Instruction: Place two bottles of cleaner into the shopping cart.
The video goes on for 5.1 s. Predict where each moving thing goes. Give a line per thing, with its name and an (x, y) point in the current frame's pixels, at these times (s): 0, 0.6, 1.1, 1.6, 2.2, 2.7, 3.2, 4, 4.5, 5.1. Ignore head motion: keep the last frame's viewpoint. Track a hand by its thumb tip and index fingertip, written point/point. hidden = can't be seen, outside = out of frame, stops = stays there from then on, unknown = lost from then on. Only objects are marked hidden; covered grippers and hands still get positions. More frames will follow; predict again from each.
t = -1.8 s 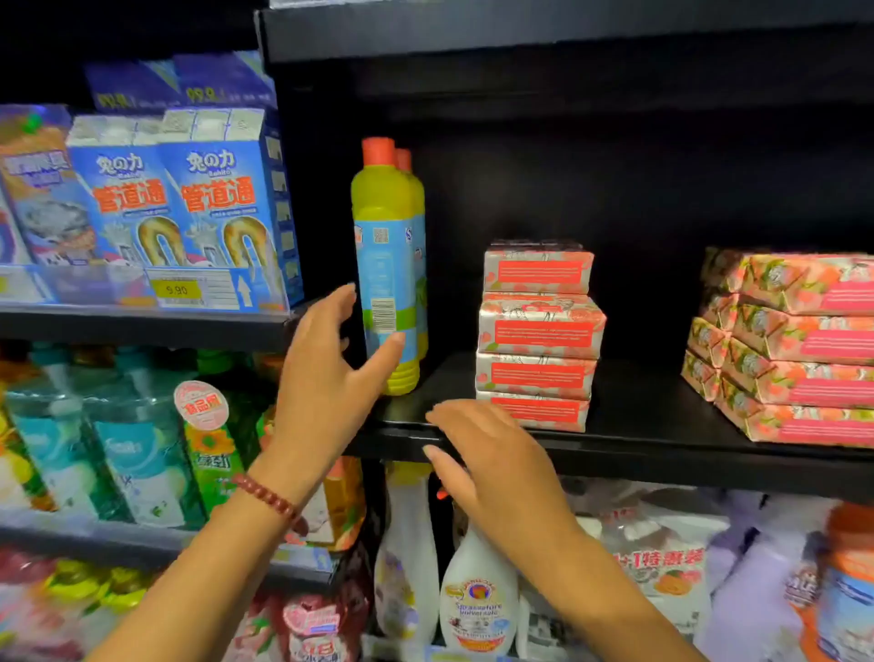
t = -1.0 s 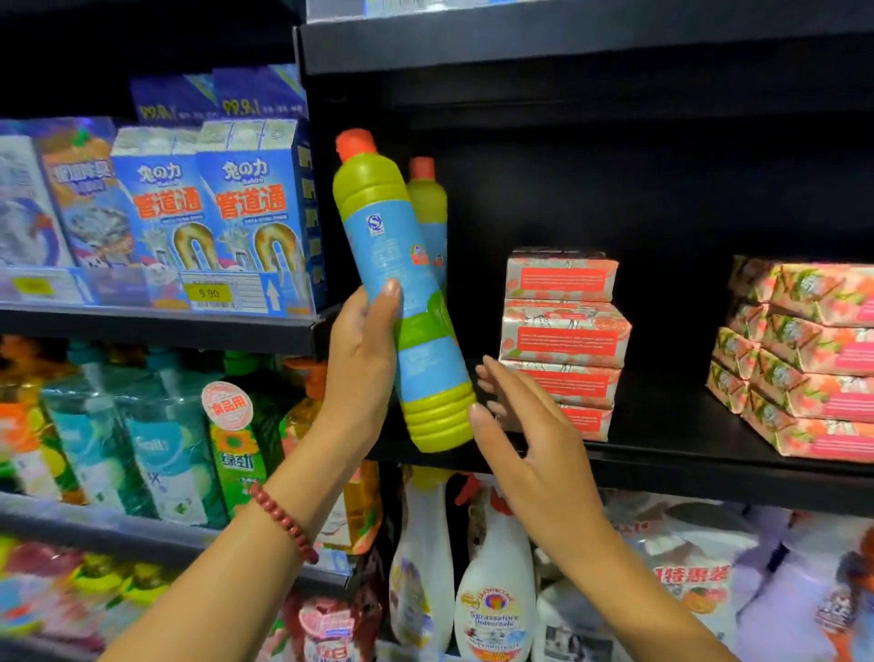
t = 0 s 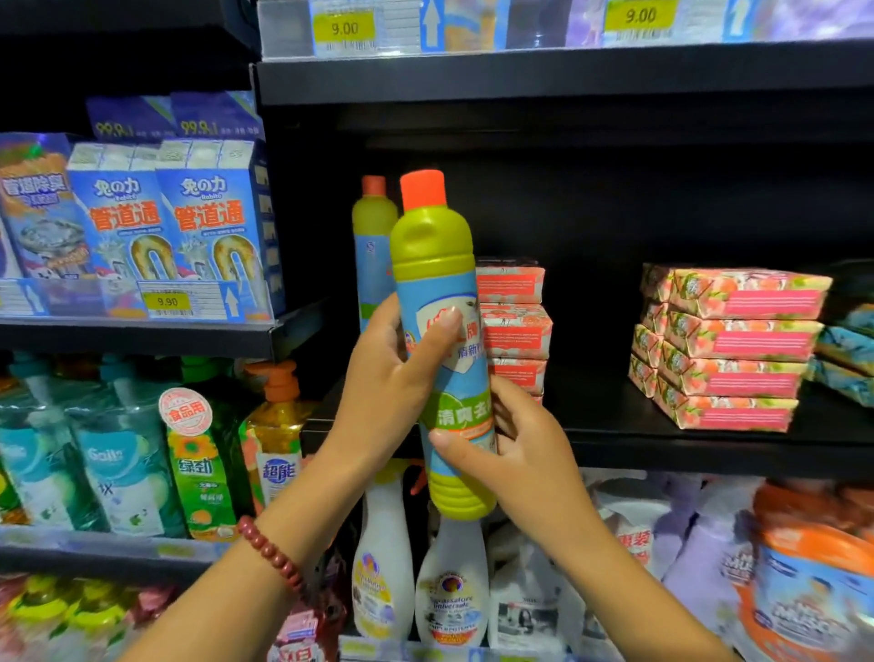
yellow cleaner bottle with blue label and red cap: (445, 347) (626, 292) (588, 292) stops
yellow cleaner bottle with blue label and red cap: (374, 266) (374, 266) (374, 266) (374, 266) (374, 266) (375, 272) (365, 283) (404, 324) (429, 355) (446, 410)
left hand: (461, 309)/(457, 296) (413, 395)/(401, 418) (412, 399)/(404, 411) (413, 399)/(409, 406) (393, 285)/(356, 257) (395, 287)/(367, 262) (378, 291)/(370, 269) (446, 350)/(421, 306) (476, 371)/(456, 330) (486, 435)/(463, 386)
right hand: (431, 433)/(441, 385) (588, 363)/(606, 333) (560, 357)/(575, 329) (589, 336)/(613, 302) (387, 464)/(394, 432) (385, 466)/(392, 430) (420, 366)/(432, 318) (397, 453)/(441, 389) (432, 446)/(445, 406) (554, 313)/(592, 285)

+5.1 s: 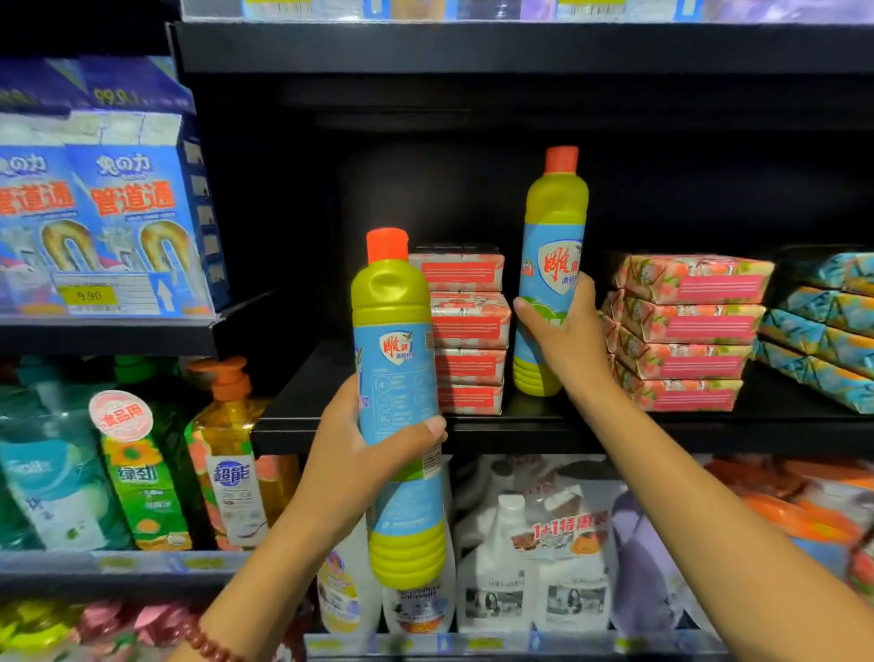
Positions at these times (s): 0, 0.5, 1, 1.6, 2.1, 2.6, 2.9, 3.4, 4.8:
yellow cleaner bottle with blue label and red cap: (549, 274) (829, 572) hidden hidden hidden hidden hidden hidden outside
yellow cleaner bottle with blue label and red cap: (397, 410) (578, 526) outside hidden hidden hidden hidden hidden outside
left hand: (443, 431)/(421, 380) (630, 602)/(602, 509) outside unknown
right hand: (515, 301)/(553, 272) (799, 617)/(781, 540) unknown

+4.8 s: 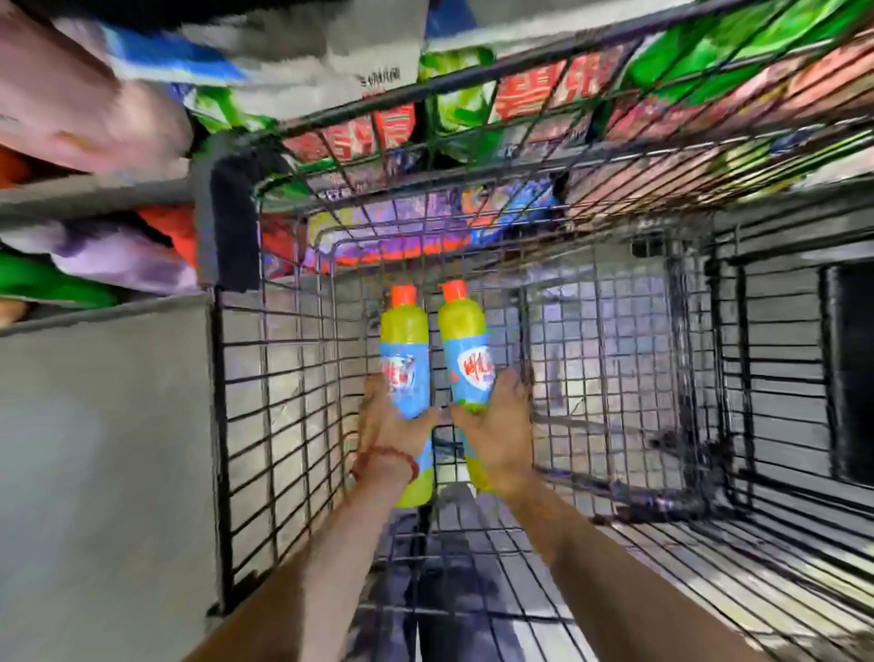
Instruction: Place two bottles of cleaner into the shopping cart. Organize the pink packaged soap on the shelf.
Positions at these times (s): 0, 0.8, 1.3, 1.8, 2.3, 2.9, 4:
yellow cleaner bottle with blue label and red cap: (407, 393) (427, 393) (427, 393) (427, 393) (427, 393) hidden hidden
left hand: (444, 410)/(400, 392) (386, 527)/(374, 444) unknown
right hand: (446, 409)/(485, 387) (436, 504)/(452, 437) unknown

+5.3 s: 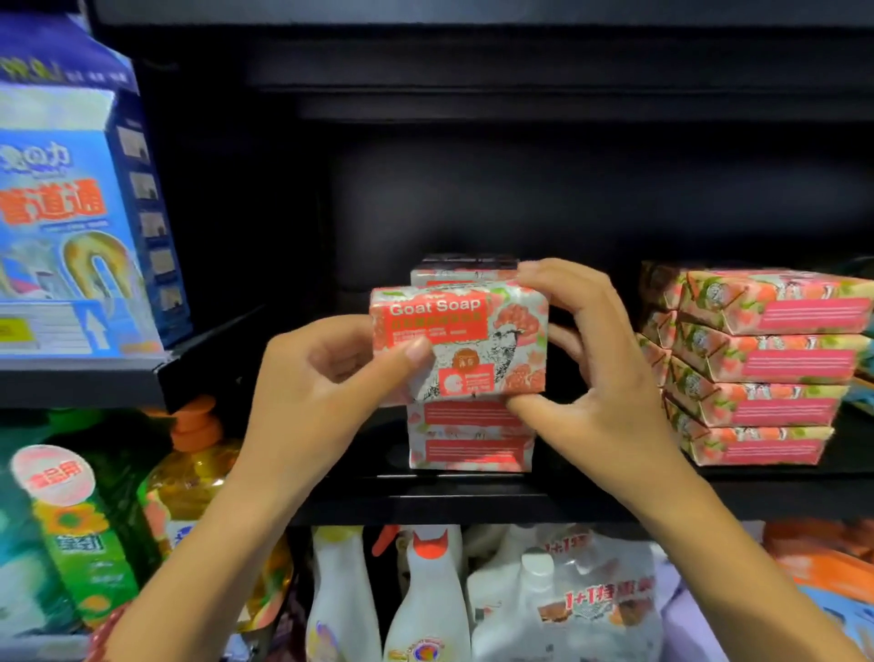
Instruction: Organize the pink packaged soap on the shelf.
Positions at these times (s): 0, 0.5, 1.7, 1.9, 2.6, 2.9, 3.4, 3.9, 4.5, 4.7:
pink and white wrapped goat soap bar: (460, 341) (487, 346) (314, 426) (323, 452) (351, 409) (355, 419) stops
left hand: (444, 347)/(435, 330) (466, 377)/(450, 313) (312, 459)/(276, 381) (333, 481)/(297, 408) (338, 410)/(352, 395) (371, 423)/(365, 396) (403, 445)/(401, 459) (450, 409)/(434, 385) (469, 474)/(435, 356) (460, 474)/(421, 353)
right hand: (493, 381)/(508, 278) (516, 357)/(527, 311) (447, 435)/(453, 397) (438, 466)/(443, 447) (443, 491)/(441, 484) (474, 466)/(464, 449) (473, 429)/(502, 377) (489, 429)/(508, 355) (533, 413)/(516, 369) (467, 473)/(494, 326)

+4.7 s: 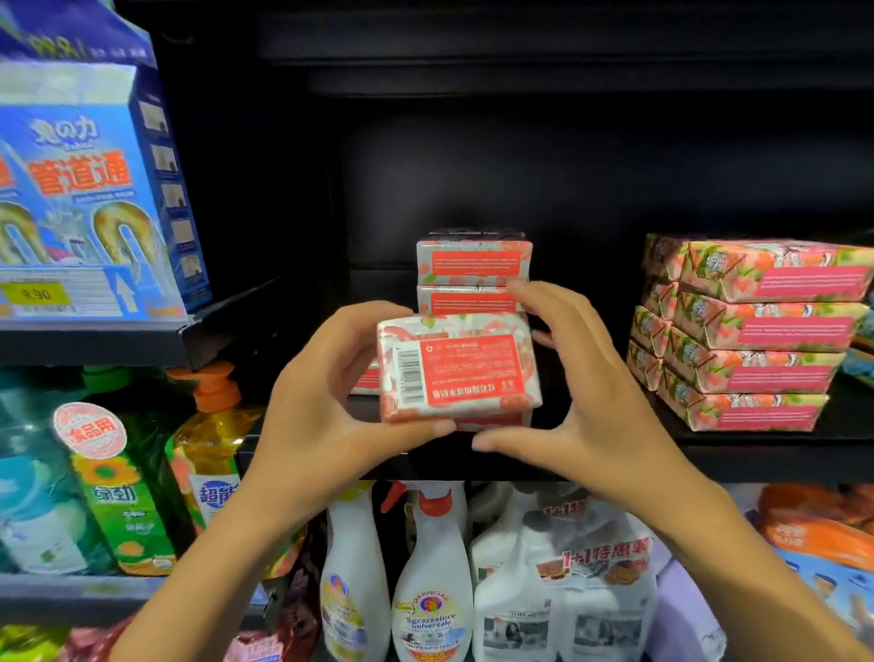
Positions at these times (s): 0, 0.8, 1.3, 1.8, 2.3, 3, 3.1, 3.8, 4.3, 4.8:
pink and white wrapped goat soap bar: (457, 367) (390, 356) (356, 341) stops
pink and white wrapped goat soap bar: (460, 417) (460, 417) (460, 417) (460, 417) (473, 403) (474, 382) (478, 382) (475, 391) (437, 404) (345, 299)
left hand: (458, 423)/(424, 314) (390, 390)/(363, 328) (353, 342)/(348, 320) (343, 364)/(325, 324) (393, 417)/(393, 424) (460, 416)/(431, 343) (466, 418)/(436, 347) (466, 436)/(439, 336) (431, 450)/(413, 368) (350, 308)/(321, 277)
right hand: (467, 426)/(494, 291) (461, 396)/(484, 323) (465, 456)/(453, 444) (490, 428)/(483, 414) (474, 435)/(491, 374) (483, 426)/(490, 324) (494, 405)/(496, 344) (496, 411)/(492, 314) (471, 414)/(482, 369) (462, 471)/(453, 428)

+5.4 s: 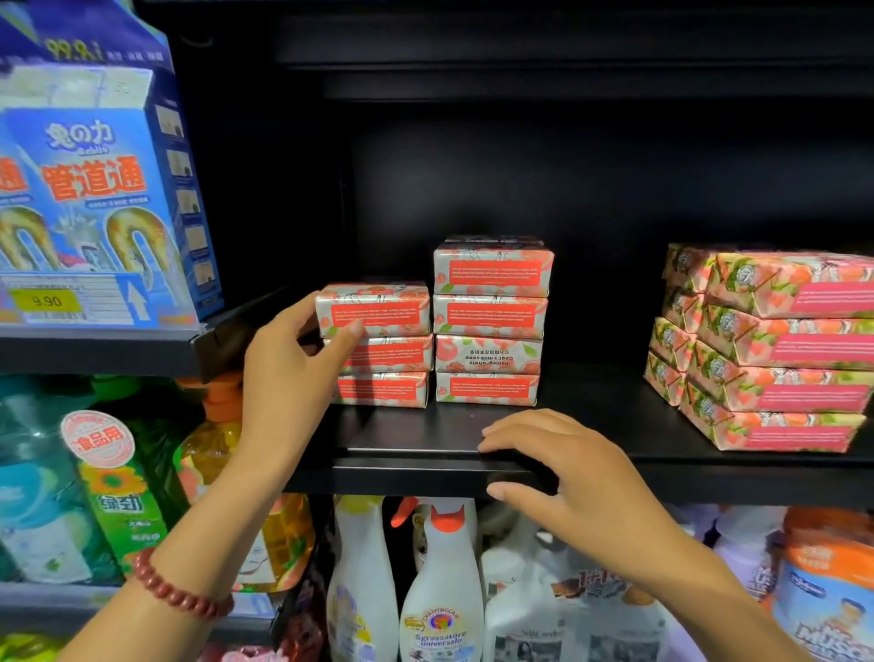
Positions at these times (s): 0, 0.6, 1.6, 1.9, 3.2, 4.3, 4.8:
pink and white wrapped goat soap bar: (493, 272) (492, 272) (493, 399) (486, 408) (370, 264) (370, 272) (370, 272)
pink and white wrapped goat soap bar: (490, 315) (490, 315) (490, 315) (490, 315) (490, 315) (490, 315) (498, 346)
left hand: (360, 320)/(347, 288) (445, 438)/(434, 440) (469, 441)/(448, 356) (468, 449)/(467, 377) (388, 294)/(334, 248) (424, 416)/(406, 369) (430, 386)/(442, 399)
right hand: (487, 485)/(469, 446) (480, 311)/(497, 242) (497, 440)/(496, 369) (526, 419)/(513, 368) (473, 474)/(470, 432) (492, 332)/(508, 273) (528, 365)/(528, 318)

